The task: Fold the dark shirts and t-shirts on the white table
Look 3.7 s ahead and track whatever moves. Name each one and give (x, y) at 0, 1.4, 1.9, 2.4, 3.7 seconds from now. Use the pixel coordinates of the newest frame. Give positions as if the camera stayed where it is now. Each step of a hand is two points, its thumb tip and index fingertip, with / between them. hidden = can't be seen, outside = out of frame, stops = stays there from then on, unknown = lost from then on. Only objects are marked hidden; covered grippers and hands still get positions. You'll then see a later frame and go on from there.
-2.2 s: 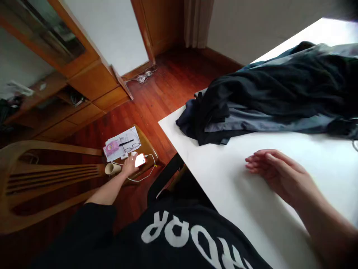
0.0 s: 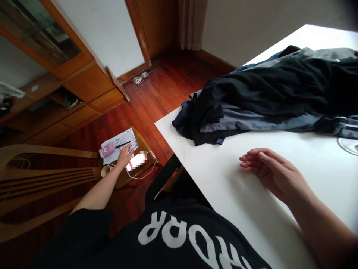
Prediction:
black polo shirt: (274, 91) (274, 91) (274, 91) (274, 91) (268, 108)

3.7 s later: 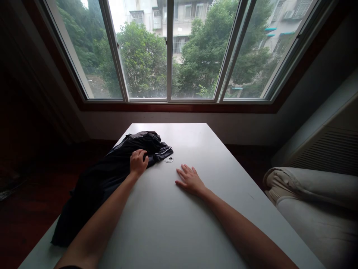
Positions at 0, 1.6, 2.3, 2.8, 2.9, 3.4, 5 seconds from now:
black polo shirt: (109, 179) (180, 184) (172, 184) (172, 183) (174, 183) (179, 178) hidden
left hand: (147, 157)/(147, 152) (184, 163)/(189, 161) (153, 156)/(154, 151) (166, 155)/(167, 152) (179, 165)/(180, 157) (172, 162)/(173, 161) unknown
right hand: (176, 182)/(177, 171) (203, 164)/(196, 168) (207, 160)/(209, 155) (206, 163)/(212, 170) (202, 163)/(206, 167) (212, 145)/(216, 140) unknown

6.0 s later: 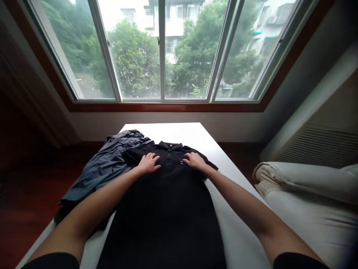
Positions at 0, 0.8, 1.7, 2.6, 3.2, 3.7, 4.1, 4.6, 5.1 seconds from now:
black polo shirt: (167, 205) (176, 192) (173, 187) (177, 189) (174, 195) (176, 195) stops
left hand: (160, 165)/(160, 157) (166, 154)/(162, 148) (220, 233)/(217, 230) (232, 266)/(238, 242) (149, 149)/(147, 146) (138, 144)/(135, 143) (165, 148)/(165, 144) (162, 158)/(161, 151) (167, 160)/(166, 152)
right hand: (183, 159)/(185, 157) (191, 150)/(191, 147) (212, 141)/(214, 141) (213, 142)/(214, 140) (187, 154)/(188, 149) (187, 155)/(188, 150) (188, 155)/(189, 151) (187, 156)/(188, 151) (184, 163)/(185, 155)

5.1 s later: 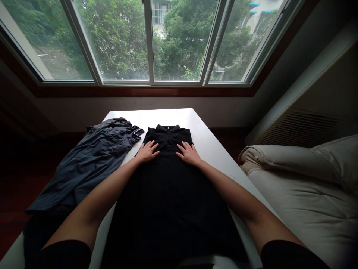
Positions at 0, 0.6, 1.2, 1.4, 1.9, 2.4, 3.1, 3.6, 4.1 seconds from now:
black polo shirt: (169, 191) (169, 192) (168, 183) (166, 181) (164, 185) (162, 184) (152, 187) (144, 189) (149, 175)
left hand: (158, 152)/(157, 143) (184, 174)/(186, 169) (224, 259)/(231, 240) (222, 256)/(224, 245) (210, 230)/(206, 223) (171, 211)/(163, 212) (106, 232)/(106, 212) (105, 230)/(105, 226) (108, 177)/(107, 171)
right hand: (176, 154)/(177, 145) (193, 139)/(190, 139) (198, 134)/(197, 135) (192, 133)/(195, 132) (191, 132)/(193, 128) (193, 127)/(194, 122) unknown

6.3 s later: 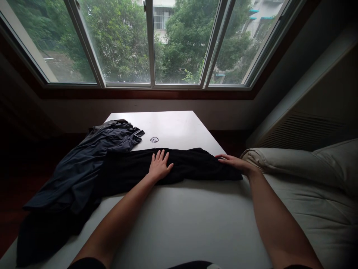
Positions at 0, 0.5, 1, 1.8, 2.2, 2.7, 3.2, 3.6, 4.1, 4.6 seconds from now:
black polo shirt: (171, 166) (171, 165) (174, 166) (160, 170) (161, 170) (163, 170) (184, 172) (188, 182) (189, 186) (201, 177)
left hand: (173, 163)/(168, 152) (168, 161)/(167, 151) (191, 169)/(191, 157) (141, 164)/(138, 154) (135, 158)/(136, 156) (143, 164)/(146, 161) (157, 178)/(165, 168) (166, 186)/(176, 175) (179, 195)/(181, 196) (174, 195)/(180, 181)
right hand: (219, 160)/(216, 158) (233, 145)/(226, 145) unknown

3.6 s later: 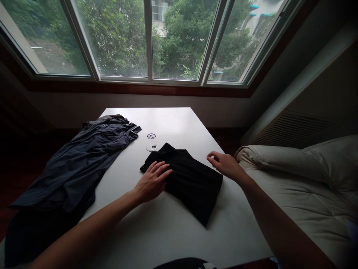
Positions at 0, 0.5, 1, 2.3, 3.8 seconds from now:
black polo shirt: (186, 179) (195, 187) (200, 176) (189, 142) (188, 137)
blue-gray polo shirt: (79, 163) (79, 163) (79, 163) (78, 156) (138, 175)
left hand: (163, 183)/(173, 172) (176, 192)/(178, 193) (171, 192)/(177, 178) (117, 158)/(116, 152) (129, 142)/(126, 138)
right hand: (207, 162)/(207, 163) (180, 158)/(180, 151) (204, 155)/(206, 147) (186, 144)/(190, 140) (158, 142)/(164, 136)

